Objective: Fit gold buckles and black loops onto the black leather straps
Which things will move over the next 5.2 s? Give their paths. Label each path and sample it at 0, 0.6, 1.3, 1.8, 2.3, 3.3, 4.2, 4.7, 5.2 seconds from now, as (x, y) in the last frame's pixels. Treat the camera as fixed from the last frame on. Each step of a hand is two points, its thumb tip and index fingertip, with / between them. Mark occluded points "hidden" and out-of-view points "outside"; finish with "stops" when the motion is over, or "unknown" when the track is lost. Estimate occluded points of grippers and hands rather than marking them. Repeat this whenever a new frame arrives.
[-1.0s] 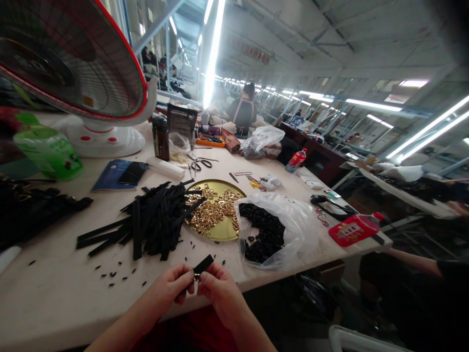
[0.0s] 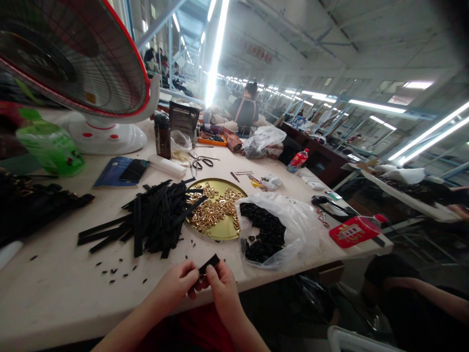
black leather strap: (205, 267) (204, 269) (206, 269) (199, 268) (200, 264) (196, 263) (195, 268) (191, 272) (193, 275)
gold buckle: (202, 278) (199, 280) (203, 277) (194, 266) hidden hidden (197, 267) (195, 269) (204, 271)
black loop: hidden hidden hidden hidden hidden (209, 251) (202, 263) (200, 271) hidden
left hand: (203, 270)/(201, 280) (199, 270)/(197, 281) (202, 273)/(201, 283) (202, 272)/(194, 277) (205, 266)/(203, 272) (201, 263)/(202, 271) (200, 269)/(204, 259) (201, 271)/(192, 269) (198, 274)/(196, 278)
right hand: (208, 264)/(205, 271) (206, 267)/(204, 272) (206, 269)/(206, 272) (202, 274)/(196, 274) (255, 237)/(252, 235) (213, 253)/(214, 254) (204, 266)/(203, 263) (205, 265)/(205, 269) (202, 280)/(203, 278)

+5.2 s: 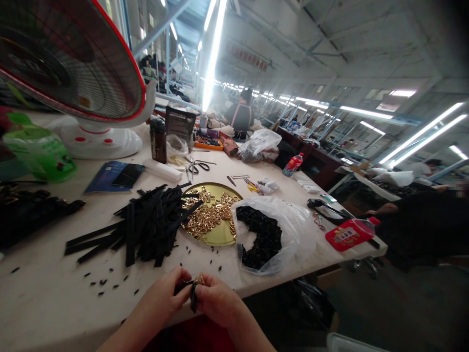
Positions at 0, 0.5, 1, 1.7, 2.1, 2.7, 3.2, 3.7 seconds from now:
black leather strap: (187, 286) (188, 294) (188, 299) (191, 303) (189, 312) (187, 307) (185, 306) (190, 311)
left hand: (192, 283)/(190, 288) (193, 293)/(190, 301) (186, 308)/(185, 312) (190, 313)/(192, 309) (188, 319)/(195, 316) (187, 314)/(187, 324) (185, 315)/(182, 327) (189, 316)/(189, 325)
right hand: (196, 290)/(197, 288) (197, 292)/(205, 293) (195, 289)/(205, 285) (196, 298)/(200, 296) (197, 313)/(196, 310) (197, 306)/(202, 305) (199, 308)/(198, 300) (200, 317)/(196, 312)

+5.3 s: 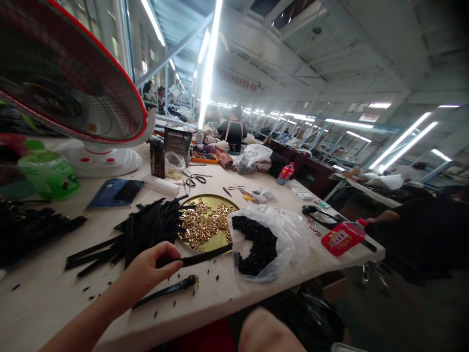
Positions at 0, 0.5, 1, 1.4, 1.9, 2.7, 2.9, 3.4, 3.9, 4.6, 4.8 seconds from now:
black leather strap: (196, 258) (182, 279) (191, 272) (190, 279) (190, 293) (191, 288) (189, 279) (191, 286) (193, 287) (193, 295) (194, 298)
black loop: hidden hidden hidden (254, 236) (205, 276) (199, 287) (204, 277) (201, 280) (200, 282) (201, 290) (204, 293)
left hand: (182, 263)/(177, 265) (199, 273)/(196, 285) (201, 272)/(203, 279) (199, 281)/(202, 284) (196, 290)/(201, 297) (192, 297)/(196, 299) (195, 281)/(196, 292) (196, 286)/(197, 300) (192, 291)/(199, 295) (193, 299)/(201, 300) (195, 301)/(202, 307)

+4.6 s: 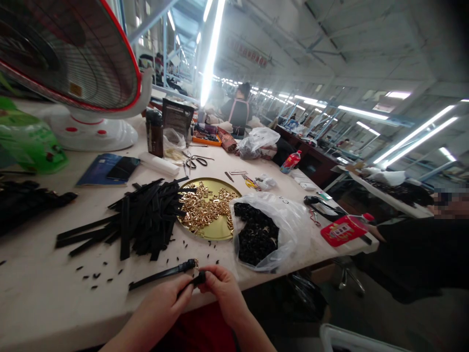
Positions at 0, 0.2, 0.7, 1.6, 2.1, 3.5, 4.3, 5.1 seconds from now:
black leather strap: (193, 282) (194, 284) (189, 288) (195, 259) (186, 246) (188, 264) (181, 265) (183, 264)
black loop: (202, 277) (204, 280) (198, 284) (185, 264) hidden hidden hidden hidden
gold buckle: hidden hidden hidden hidden (214, 214) hidden (187, 281) (186, 286)
left hand: (193, 286)/(201, 286) (195, 288)/(202, 293) (193, 290)/(198, 298) (188, 266)/(191, 254) (184, 251)/(182, 264) (187, 273)/(188, 273) (187, 273)/(187, 278) (190, 273)/(190, 277)
right hand: (205, 273)/(201, 270) (205, 278)/(202, 277) (202, 284)/(199, 283) (190, 264)/(185, 265) (214, 218)/(212, 214) (181, 283)/(179, 286) (186, 275)/(192, 278) (189, 282)/(192, 289)

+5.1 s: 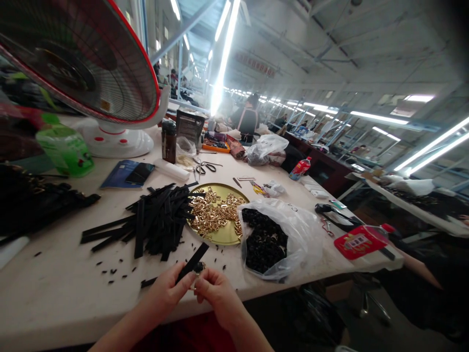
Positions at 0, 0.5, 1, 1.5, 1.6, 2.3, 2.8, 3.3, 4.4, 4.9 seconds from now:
black leather strap: (192, 264) (194, 266) (196, 267) (199, 268) (199, 268) (199, 268) (197, 270) (199, 271) (195, 275) (194, 268)
gold buckle: (194, 286) (198, 290) (197, 291) (198, 294) (198, 293) (199, 294) (197, 292) (192, 299) (201, 287) (197, 278)
right hand: (197, 281)/(200, 289) (200, 281)/(203, 291) (201, 285)/(200, 293) (202, 287)/(195, 292) (202, 288)/(196, 294) (202, 288)/(199, 293) (202, 288)/(201, 299) (197, 303)/(196, 302) (198, 296)/(201, 288) (198, 289)/(197, 283)

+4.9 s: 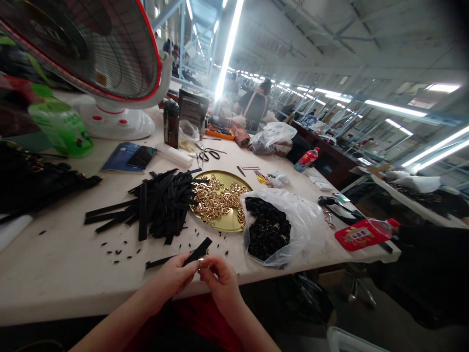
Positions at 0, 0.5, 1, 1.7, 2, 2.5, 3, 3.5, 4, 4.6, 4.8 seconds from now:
black leather strap: (198, 252) (200, 254) (200, 257) (207, 262) (205, 263) (208, 269) (204, 255) (216, 245) (196, 263) (196, 266) (202, 264)
gold buckle: (201, 262) (203, 266) (215, 250) (202, 263) (201, 264) (198, 268) hidden hidden hidden hidden hidden
black loop: hidden hidden hidden hidden hidden hidden hidden (230, 240) (211, 255) (206, 262) (207, 263)
left hand: (207, 259)/(201, 269) (207, 264)/(206, 266) (198, 266)/(197, 273) (205, 268)/(198, 277) (205, 268)/(195, 277) (204, 272)/(190, 281) (208, 260)/(206, 262) (219, 250)/(216, 259) (202, 265)/(205, 269) (202, 266)/(204, 270) (201, 269)/(205, 263)
right hand: (201, 272)/(201, 267) (204, 270)/(204, 273) (218, 251)/(218, 245) (207, 263)/(205, 265) (208, 261)/(206, 269) (207, 273)/(202, 274) (260, 230)/(258, 228) (237, 238)/(232, 234) (215, 256)/(210, 249) (209, 261)/(207, 258) (211, 262)/(208, 263)

